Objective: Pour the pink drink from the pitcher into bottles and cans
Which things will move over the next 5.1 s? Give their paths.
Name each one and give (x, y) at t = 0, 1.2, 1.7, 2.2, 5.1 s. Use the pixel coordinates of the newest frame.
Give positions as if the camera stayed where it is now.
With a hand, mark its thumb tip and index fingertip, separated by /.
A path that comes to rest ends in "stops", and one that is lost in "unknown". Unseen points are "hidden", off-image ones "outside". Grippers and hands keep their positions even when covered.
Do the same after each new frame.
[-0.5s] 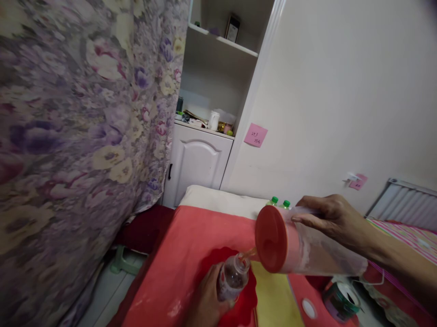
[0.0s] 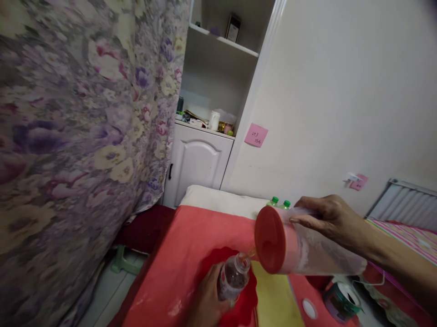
clear pitcher with orange lid: (307, 245) (301, 247) (293, 248) (285, 250) (286, 280)
white bottle cap: (309, 309) (309, 309) (309, 309) (309, 309) (257, 290)
right hand: (290, 214)/(296, 222) (283, 219)/(297, 226) (269, 225)/(278, 225) (264, 228)/(275, 228) (258, 303)/(254, 278)

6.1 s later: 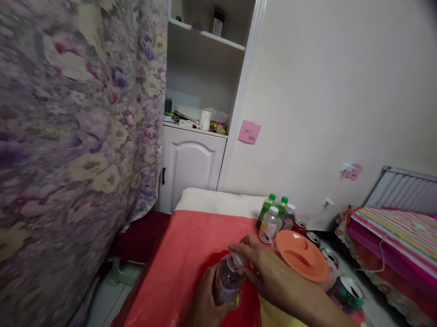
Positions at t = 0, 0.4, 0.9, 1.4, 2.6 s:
right hand: (243, 269)/(227, 253) (243, 260)/(227, 267) (242, 261)/(236, 264) (241, 263)/(236, 263) (231, 268)/(232, 247)

